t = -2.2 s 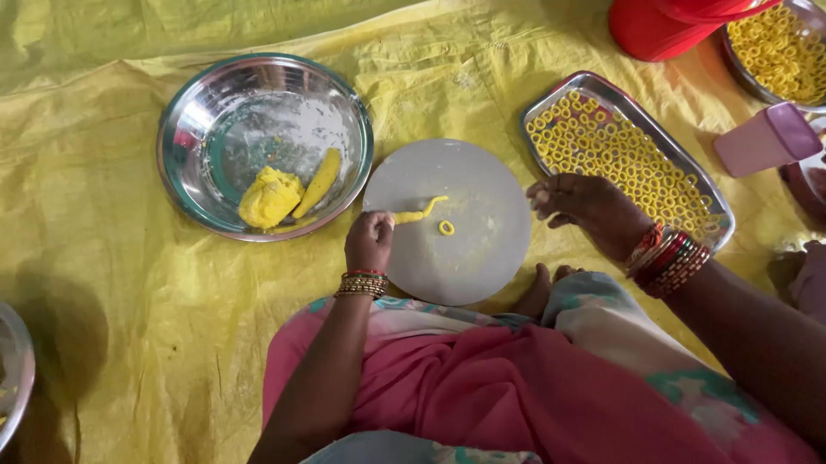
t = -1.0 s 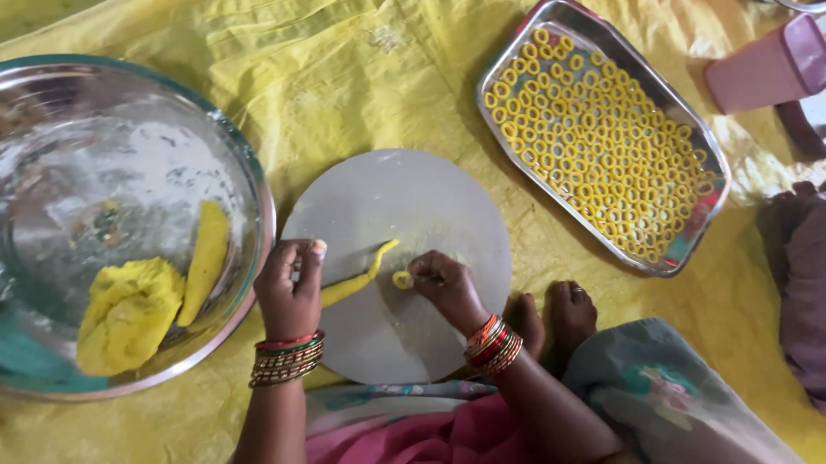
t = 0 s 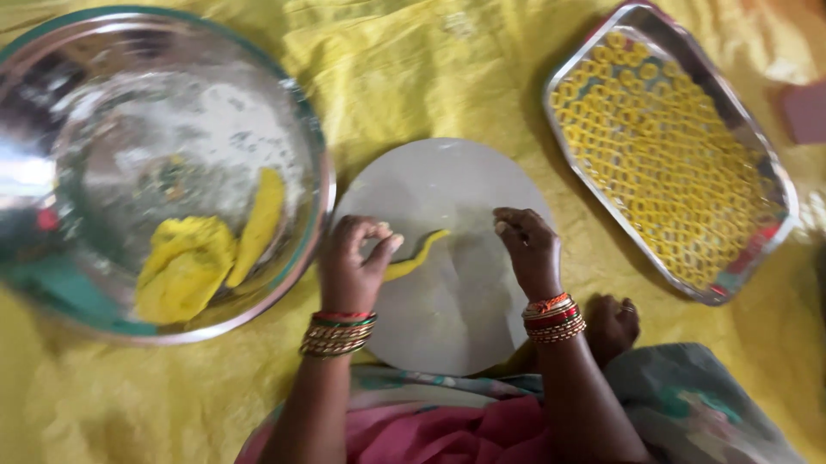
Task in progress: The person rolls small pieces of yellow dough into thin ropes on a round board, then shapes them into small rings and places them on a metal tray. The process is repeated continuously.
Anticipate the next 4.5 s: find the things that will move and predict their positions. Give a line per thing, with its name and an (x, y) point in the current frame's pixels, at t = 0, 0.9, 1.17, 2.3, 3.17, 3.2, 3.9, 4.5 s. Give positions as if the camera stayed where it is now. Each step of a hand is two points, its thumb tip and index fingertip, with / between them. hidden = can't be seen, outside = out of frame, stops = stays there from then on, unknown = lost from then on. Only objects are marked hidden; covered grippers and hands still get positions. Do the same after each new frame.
thick yellow dough roll: (405, 267) (438, 257) (433, 259) (420, 224) stops
thin yellow dough rope: hidden hidden hidden hidden (465, 241) (474, 237) (474, 232) (442, 220)
left hand: (399, 236)/(380, 234) (415, 251)/(416, 247) (414, 247)/(414, 244) (429, 239)/(409, 226) (427, 237)/(408, 223) (427, 238)/(408, 224) (437, 227)/(416, 237) (420, 232)/(407, 226)
right hand: (499, 227)/(498, 212) (473, 196)/(493, 159) (449, 219)/(481, 178) (433, 320)/(454, 270) (479, 202)/(513, 164) (488, 183)/(524, 147) (507, 240)/(510, 225) (471, 207)/(471, 198)

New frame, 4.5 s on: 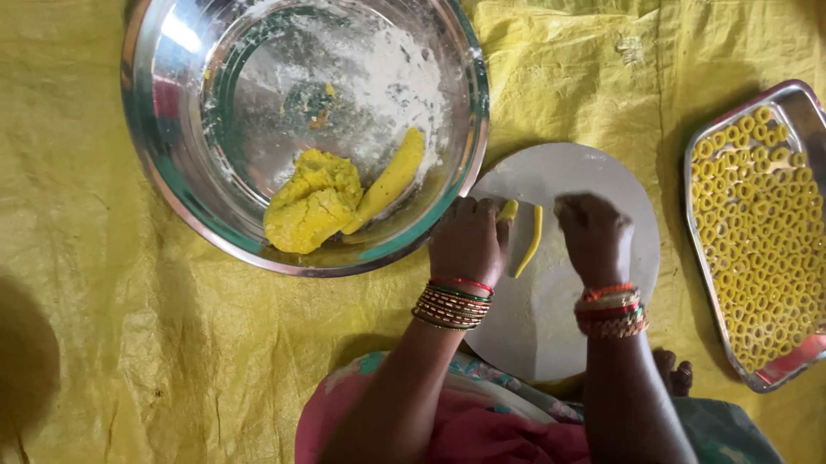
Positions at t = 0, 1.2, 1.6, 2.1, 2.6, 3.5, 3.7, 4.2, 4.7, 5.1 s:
left hand: (508, 220)/(494, 210) (534, 247)/(535, 218) (535, 241)/(533, 237) (524, 237)/(529, 222) (532, 236)/(537, 215) (506, 259)/(511, 174) (503, 257)/(510, 175) (507, 266)/(505, 182) stops
right hand: (559, 207)/(560, 198) (565, 250)/(561, 245) (536, 293)/(550, 263) (510, 303)/(525, 268) (516, 314)/(530, 274) (585, 175)/(627, 142) (554, 216)/(596, 184) (552, 249)/(611, 223) (548, 262)/(639, 236) (566, 248)/(660, 226)

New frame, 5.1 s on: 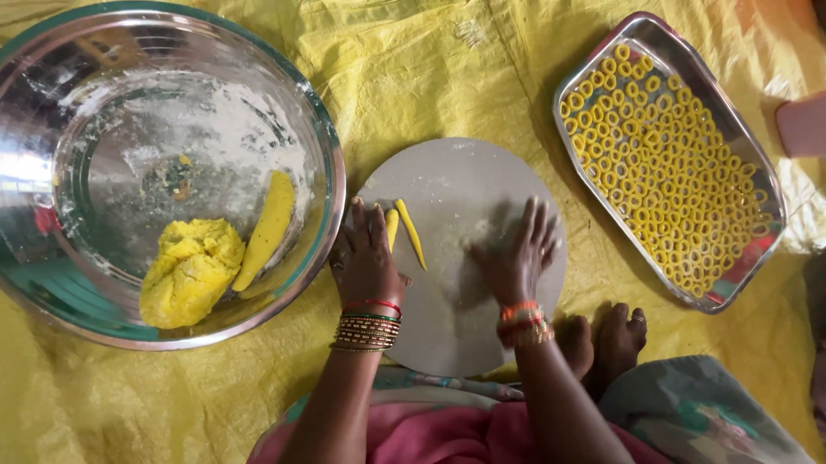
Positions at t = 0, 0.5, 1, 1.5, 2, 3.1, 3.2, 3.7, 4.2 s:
left hand: (407, 281)/(373, 205) (408, 281)/(375, 205) (407, 280)/(375, 206) (405, 277)/(378, 208) (402, 270)/(379, 208) (407, 275)/(382, 208) (407, 277)/(381, 209) (404, 269)/(380, 207) (388, 248)/(377, 198)
right hand: (465, 244)/(537, 197) (464, 258)/(535, 209) (470, 253)/(546, 210) (483, 253)/(555, 211) (480, 241)/(552, 198) (469, 214)/(537, 166) (463, 233)/(524, 179) (451, 249)/(506, 191) (434, 273)/(491, 216)

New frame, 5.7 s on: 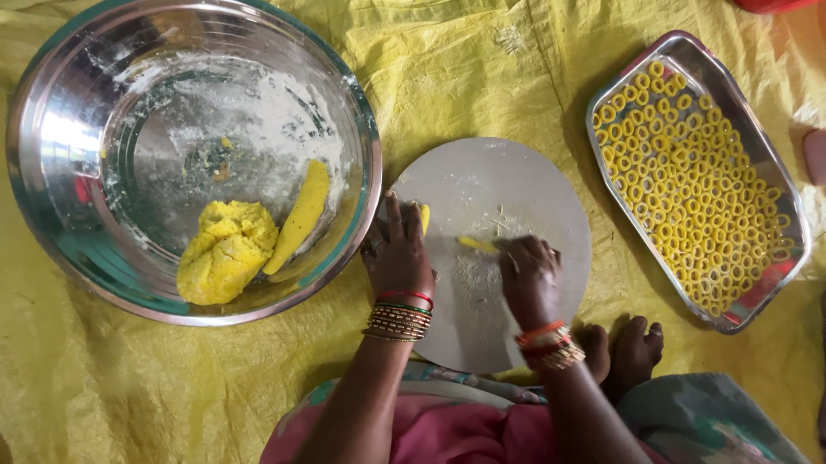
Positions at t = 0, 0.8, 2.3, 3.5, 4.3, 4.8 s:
thin yellow dough rope: (484, 246) (515, 275) hidden (505, 256) hidden hidden
left hand: (429, 267)/(411, 201) (418, 242)/(411, 198) (438, 267)/(413, 200) (439, 266)/(415, 198) (422, 239)/(413, 196) (419, 233)/(410, 194)
right hand: (501, 254)/(498, 247) (442, 227)/(474, 183) (493, 262)/(477, 256) (512, 265)/(514, 245) (472, 238)/(501, 196) (469, 231)/(502, 187)

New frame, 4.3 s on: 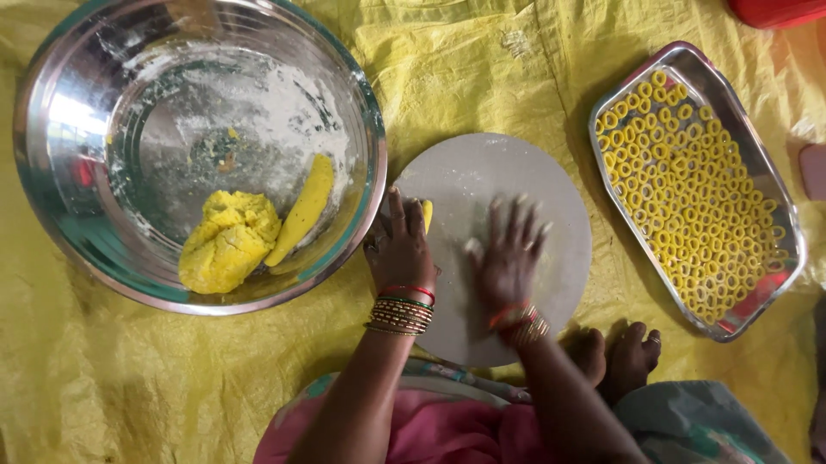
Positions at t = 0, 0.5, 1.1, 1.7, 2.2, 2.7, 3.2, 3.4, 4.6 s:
thin yellow dough rope: hidden hidden hidden (498, 235) (481, 221) (508, 289) (492, 236) (502, 311) (489, 236)
left hand: (419, 240)/(411, 196) (415, 234)/(409, 195) (432, 246)/(410, 217) (428, 231)/(422, 215) (447, 228)/(432, 232) (446, 230)/(446, 230) (456, 224)/(437, 242) (455, 236)/(441, 239) (459, 235)/(457, 233)
right hand: (469, 242)/(498, 201) (466, 234)/(500, 192) (474, 259)/(507, 223) (514, 190)/(558, 159) (491, 163)/(532, 130) (451, 253)/(472, 212) (502, 209)/(537, 174) (441, 299)/(463, 252) (492, 204)/(527, 167)

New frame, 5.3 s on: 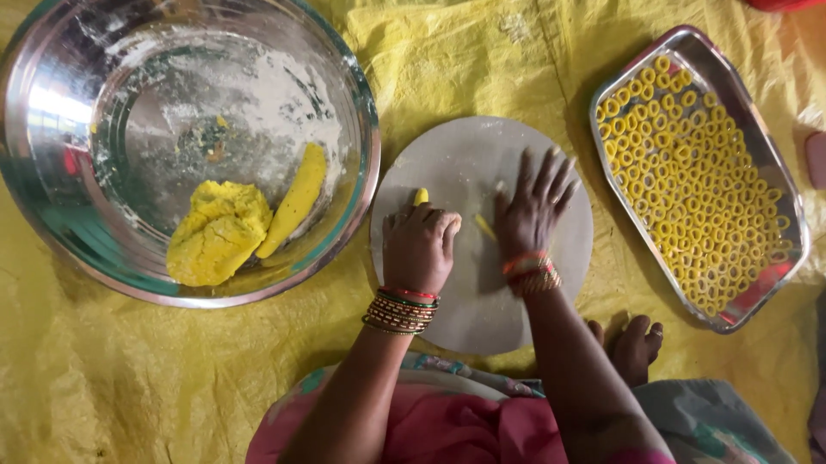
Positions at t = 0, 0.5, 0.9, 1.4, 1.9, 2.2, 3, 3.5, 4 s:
thin yellow dough rope: (487, 228) hidden hidden hidden hidden (509, 266) (502, 260) (512, 248) (497, 253)
left hand: (455, 222)/(452, 224) (468, 231)/(448, 235) (463, 218)/(446, 228) (453, 217)/(456, 210) (452, 231)/(450, 225) (462, 221)/(451, 227) (493, 262)/(495, 249) (494, 261)/(486, 252) (489, 248)/(484, 244)
right hand: (493, 190)/(524, 151) (459, 223)/(471, 179) (469, 229)/(484, 189) (464, 249)/(495, 205) (480, 260)/(511, 218) (571, 222)/(570, 212) (515, 269)/(511, 255) (528, 256)/(509, 253) (501, 263)/(505, 250)

